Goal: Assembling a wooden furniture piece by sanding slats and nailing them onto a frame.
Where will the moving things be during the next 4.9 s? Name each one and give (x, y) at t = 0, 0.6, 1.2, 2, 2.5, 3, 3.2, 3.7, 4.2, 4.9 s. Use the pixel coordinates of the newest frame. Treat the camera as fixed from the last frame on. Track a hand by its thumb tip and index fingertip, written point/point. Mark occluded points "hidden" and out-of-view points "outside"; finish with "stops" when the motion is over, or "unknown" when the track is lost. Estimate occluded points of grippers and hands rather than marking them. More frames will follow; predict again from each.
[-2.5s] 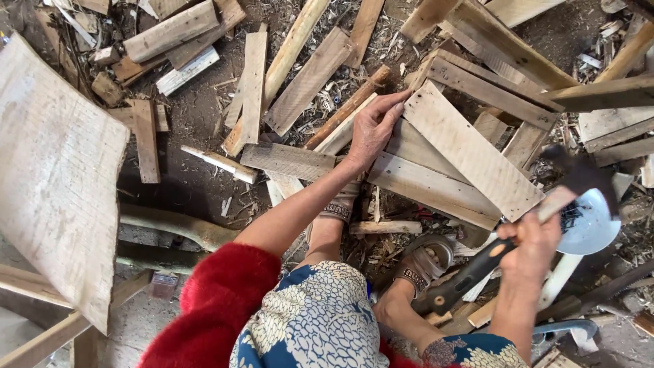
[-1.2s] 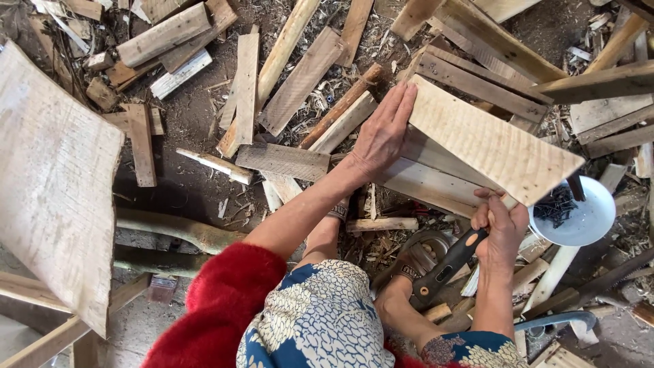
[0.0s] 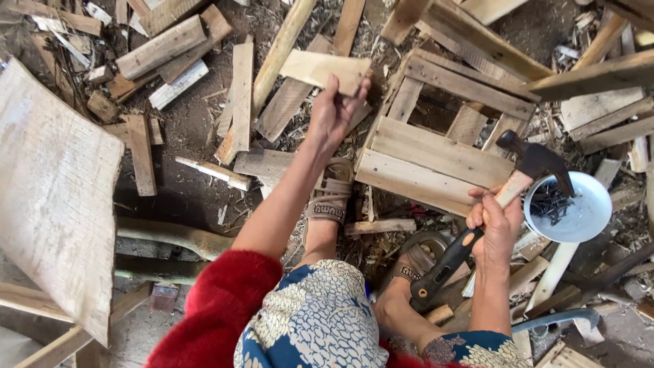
claw hammer with black and orange grip: (495, 210) (497, 208) (490, 210) (492, 213) (472, 205) (487, 240) (487, 240) (487, 240) (482, 224) outside
wide pale wooden plank: (325, 72) (325, 74) (409, 152) (416, 193) (425, 207) (444, 216) (445, 217) (433, 220) (413, 192) (431, 189)
left hand: (333, 76)/(350, 80) (381, 99)/(385, 88) (403, 120)/(402, 112) (431, 167)/(456, 121) (452, 196)/(468, 173) (475, 212)/(485, 199) (476, 212)/(482, 200) (477, 200)/(472, 185) (440, 153)/(441, 139) (458, 179)/(467, 127)
right hand: (485, 195)/(495, 190) (488, 195)/(496, 189) (491, 192)/(512, 171) (492, 195)/(507, 175) (469, 193)/(493, 204) (497, 187)/(514, 176) (486, 206)/(513, 177) (459, 188)/(475, 172) (494, 207)/(485, 195) (600, 150)/(608, 148)

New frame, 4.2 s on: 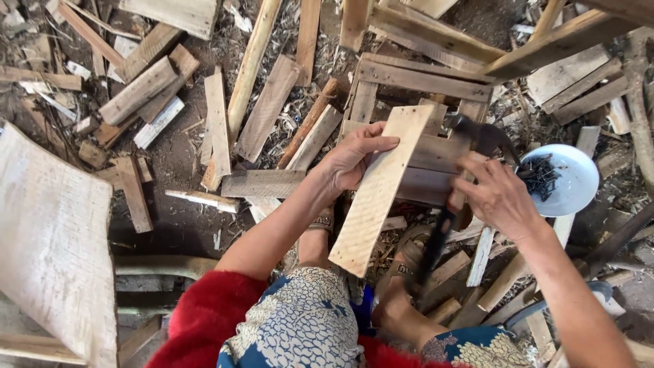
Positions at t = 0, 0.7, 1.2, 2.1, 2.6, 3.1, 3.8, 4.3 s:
claw hammer with black and orange grip: (452, 210) (585, 131) (597, 151) (571, 120) (571, 159) (534, 147) (581, 197) (644, 189)
wide pale wooden plank: (381, 189) (397, 183) (403, 188) (396, 212) (396, 198) (375, 205) (405, 230) (450, 204)
left hand: (398, 147)/(400, 134) (418, 170)/(422, 119) (424, 175)/(430, 135) (426, 198)/(451, 171) (430, 186)/(450, 166) (413, 201)/(438, 185) (436, 211)/(443, 207) (454, 218)/(430, 237)
right hand: (471, 191)/(457, 181) (548, 120)/(554, 117) (582, 130)/(553, 165) (545, 98)/(531, 140) (551, 141)/(530, 175) (497, 145)/(497, 172) (568, 174)/(533, 193) (653, 172)/(607, 182)

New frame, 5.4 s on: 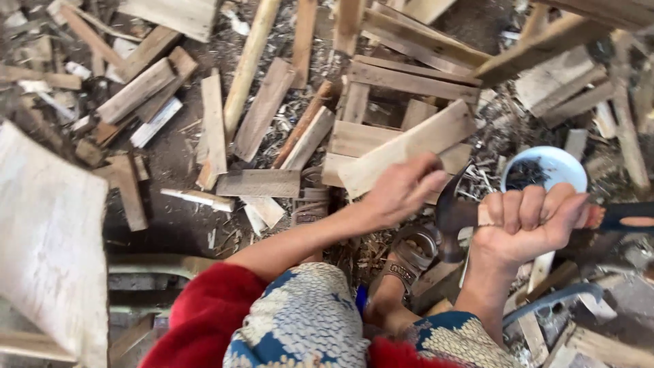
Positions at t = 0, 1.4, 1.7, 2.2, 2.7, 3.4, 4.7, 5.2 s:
claw hammer with black and orange grip: (567, 216) (438, 250) stops
wide pale wooden plank: (407, 148) (407, 148) (407, 148) (420, 145) (355, 108) (337, 95) stops
brownish wooden slat with saw marks: (214, 124) (214, 124) (214, 124) (214, 124) (214, 124) (223, 92) (417, 178) (422, 168)
left hand: (443, 175)/(441, 178) (424, 204)/(414, 212) (436, 202)/(424, 214) (370, 171)/(405, 153) (326, 135)/(333, 122) (213, 148)/(214, 133) (318, 138)/(315, 110) (325, 145)/(323, 114)
right hand: (583, 194)/(543, 222) (445, 237)/(468, 223) (429, 216)/(433, 211) (543, 200)/(566, 193) (467, 216)/(470, 207) (479, 205)/(477, 197) (485, 248)/(494, 234) (495, 224)/(514, 197)

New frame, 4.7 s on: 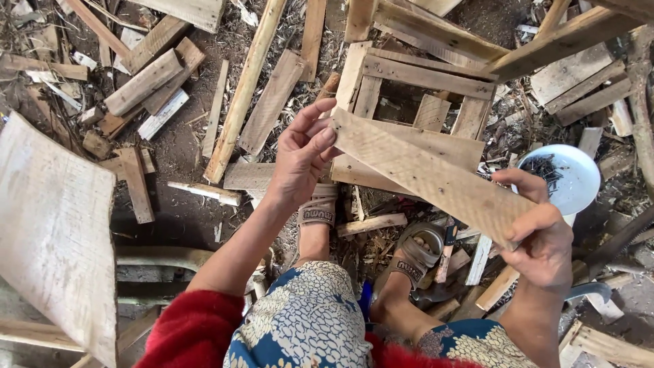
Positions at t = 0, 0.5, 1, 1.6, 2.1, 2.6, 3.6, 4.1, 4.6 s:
claw hammer with black and orange grip: (448, 248) (448, 248) (448, 248) (448, 248) (454, 235) (466, 230) (616, 323) (611, 367) (594, 338)
brownish wooden slat with saw marks: (434, 176) (440, 165) (432, 158) (403, 162) (385, 137) (378, 130) (433, 186) (427, 192) (370, 186)
left hand: (334, 133)/(331, 103) (340, 140)/(338, 108) (342, 138)/(347, 128) (349, 128)/(372, 113) (352, 118)/(358, 108) (356, 114)/(359, 98) (459, 121)/(452, 155) (456, 138)/(439, 167) (355, 118)/(351, 109)
right hand: (504, 249)/(514, 235) (514, 224)/(536, 197) (507, 191)/(514, 171) (485, 201)/(490, 183) (447, 229)/(463, 226) (454, 236)/(461, 233) outside/(614, 291) outside/(613, 327) outside

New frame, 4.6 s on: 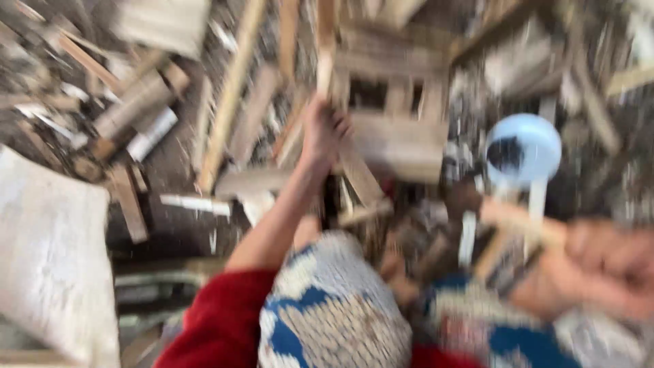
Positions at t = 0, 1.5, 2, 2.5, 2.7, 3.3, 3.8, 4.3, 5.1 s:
claw hammer with black and orange grip: (552, 233) (436, 217) (407, 241) stops
brownish wooden slat with saw marks: (353, 164) (385, 91) (387, 89) (385, 93) (385, 95) (386, 95) (386, 96) (388, 88) (386, 95)
left hand: (329, 99)/(325, 94) (330, 94)/(322, 79) (327, 93)/(322, 80) (325, 91)/(326, 79) (322, 107)/(322, 95) (319, 106)/(323, 90) (323, 102)/(323, 95) (332, 85)/(329, 80) (334, 98)/(324, 84)
right hand: outside/(621, 282) (411, 218)/(423, 224) (422, 211)/(427, 206) (439, 111)/(446, 94) (441, 117)/(448, 99) stops

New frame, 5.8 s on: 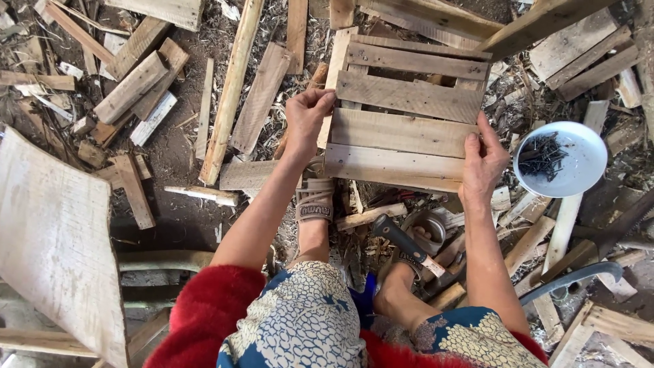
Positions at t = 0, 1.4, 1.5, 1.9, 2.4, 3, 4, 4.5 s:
thin narrow wooden strip: (204, 108) (204, 108) (204, 108) (204, 108) (206, 104) (300, 95) (389, 132) (409, 107)
left hand: (334, 97)/(336, 91) (340, 104)/(340, 110) (342, 106)/(340, 115) (315, 123)/(316, 108) (210, 146)/(201, 144) (256, 141)/(255, 118) (339, 93)/(357, 87) (343, 90)/(346, 89)
right hand: (470, 135)/(482, 114) (472, 137)/(485, 118) (474, 134)/(483, 117) (471, 142)/(485, 121) (472, 140)/(482, 124) (515, 145)/(532, 127) (432, 155)/(424, 142) (481, 122)/(489, 110)

